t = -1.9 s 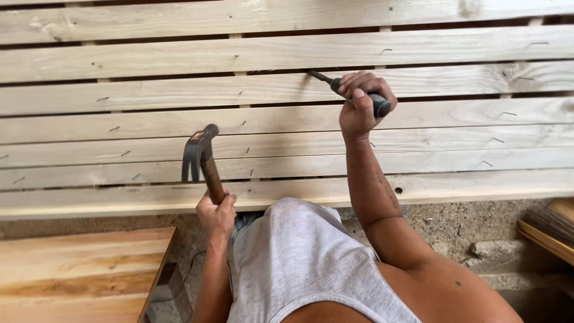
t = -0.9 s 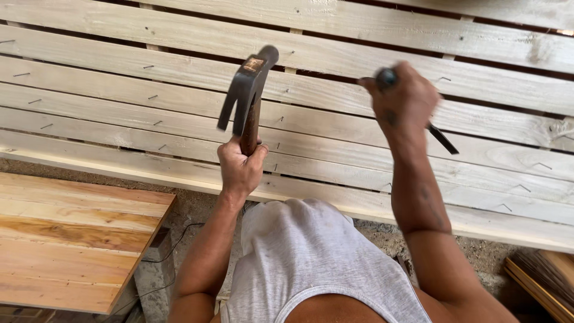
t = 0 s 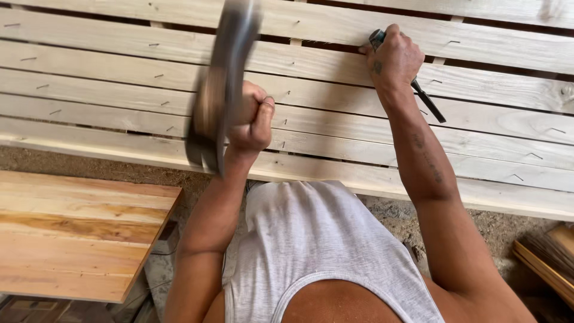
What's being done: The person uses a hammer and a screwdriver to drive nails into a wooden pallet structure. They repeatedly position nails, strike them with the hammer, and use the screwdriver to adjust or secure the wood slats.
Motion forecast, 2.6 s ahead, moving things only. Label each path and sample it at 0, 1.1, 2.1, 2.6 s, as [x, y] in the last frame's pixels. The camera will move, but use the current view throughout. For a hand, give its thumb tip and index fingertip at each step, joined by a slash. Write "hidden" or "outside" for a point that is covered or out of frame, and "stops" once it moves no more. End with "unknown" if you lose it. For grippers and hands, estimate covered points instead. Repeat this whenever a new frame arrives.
claw hammer with wooden handle: [222, 90] [192, 139] [107, 139] [106, 142]
green-handled screwdriver: [406, 75] [369, 123] [161, 134] [161, 134]
left hand: [268, 97]/[266, 102] [219, 172]/[217, 176] [100, 158]/[88, 158] [99, 156]/[87, 152]
right hand: [360, 49]/[386, 47] [345, 88]/[363, 103] [217, 71]/[214, 54] [208, 67]/[212, 44]

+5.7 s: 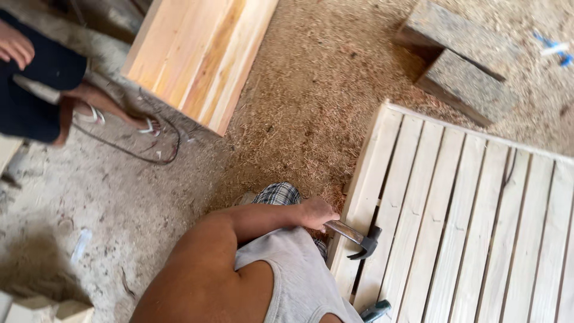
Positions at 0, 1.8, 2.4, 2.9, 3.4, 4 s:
claw hammer with wooden handle: [355, 237] [358, 239] [347, 230] [344, 232] [347, 229] [348, 226]
left hand: [324, 234]/[328, 222] [333, 235]/[340, 223] [330, 229]/[337, 217] [333, 225]/[337, 215] [334, 221]/[340, 214] [335, 218]/[342, 211]
right hand: [427, 299]/[435, 304] outside outside outside outside outside

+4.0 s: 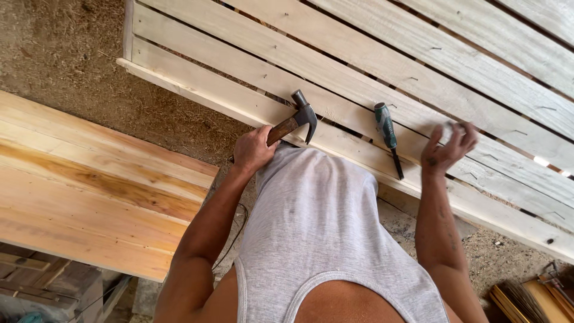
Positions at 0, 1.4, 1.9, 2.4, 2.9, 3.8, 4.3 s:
claw hammer with wooden handle: [290, 125] [294, 122] [264, 81] [258, 26] outside [225, 31] [236, 33]
left hand: [279, 142]/[272, 129] [285, 138]/[270, 129] [265, 108]/[258, 111] [267, 25]/[263, 24] [267, 4]/[263, 18] [239, 60]/[234, 73] [250, 67]/[241, 82]
right hand: [438, 123]/[446, 123] [454, 78]/[495, 59] [454, 74]/[490, 60] [452, 77]/[487, 64] [454, 77]/[491, 62] [435, 111]/[457, 94] [424, 103]/[459, 88]

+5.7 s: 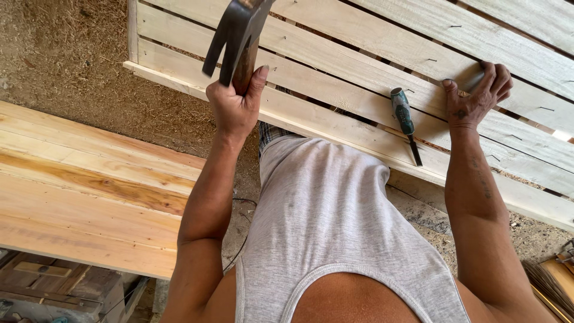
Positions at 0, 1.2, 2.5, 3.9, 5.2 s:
claw hammer with wooden handle: [242, 43] [273, 31] [215, 56] [262, 64] [246, 109]
green-handled screwdriver: [405, 124] [405, 124] [373, 53] [355, 90] [333, 95]
left hand: [264, 75]/[260, 83] [277, 56]/[268, 67] [228, 89]/[219, 104] [260, 79]/[247, 77] [250, 122]/[243, 118]
right hand: [443, 83]/[483, 64] [448, 80]/[481, 64] [383, 44]/[389, 45] [378, 86]/[378, 92] [334, 99]/[339, 104]

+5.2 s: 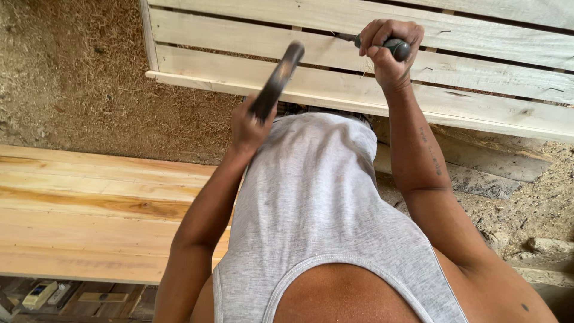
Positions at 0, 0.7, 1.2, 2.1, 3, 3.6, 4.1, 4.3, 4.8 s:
claw hammer with wooden handle: [276, 83] [279, 67] [281, 67] [396, 59] outside outside outside outside outside
green-handled screwdriver: [370, 43] [372, 37] [486, 56] outside outside outside outside outside outside
left hand: [283, 96]/[275, 94] [279, 83]/[267, 92] [284, 89]/[276, 88] [407, 86]/[397, 102] [469, 34]/[448, 52] [475, 10]/[451, 25] [493, 12]/[472, 8] [467, 16]/[445, 29] [469, 6]/[446, 19]
right hand: [373, 45]/[378, 52] [385, 33]/[383, 28] [530, 59]/[524, 63] outside outside outside outside outside outside

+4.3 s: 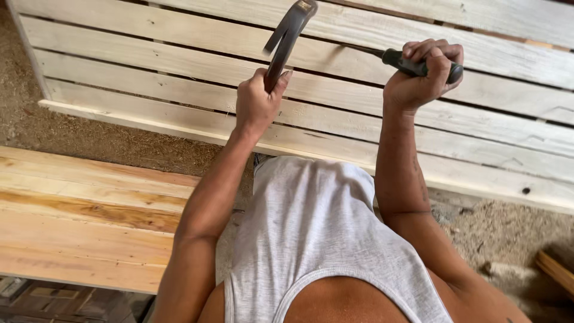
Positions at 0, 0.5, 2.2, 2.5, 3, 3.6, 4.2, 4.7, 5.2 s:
claw hammer with wooden handle: [286, 41] [285, 42] [263, 72] [265, 75] [260, 80] [256, 131] [261, 137] [261, 125] [270, 136]
green-handled screwdriver: [402, 60] [382, 56] [403, 59] [368, 97] [358, 93] [360, 89] [356, 126] [351, 141] [355, 138]
left hand: [284, 78]/[276, 85] [286, 69]/[275, 77] [270, 103]/[266, 108] [268, 101]/[261, 111] [262, 101]/[254, 110] [263, 139]/[256, 136] [268, 139]/[263, 139] [264, 147]/[260, 146] [280, 161]/[275, 170]
right hand: [435, 50]/[432, 59] [398, 53]/[397, 60] [421, 59]/[424, 67] [390, 90]/[391, 93] [366, 102]/[366, 104] [366, 91]/[369, 97] [371, 131]/[372, 132] [363, 137]/[364, 138] [359, 144]/[362, 145]

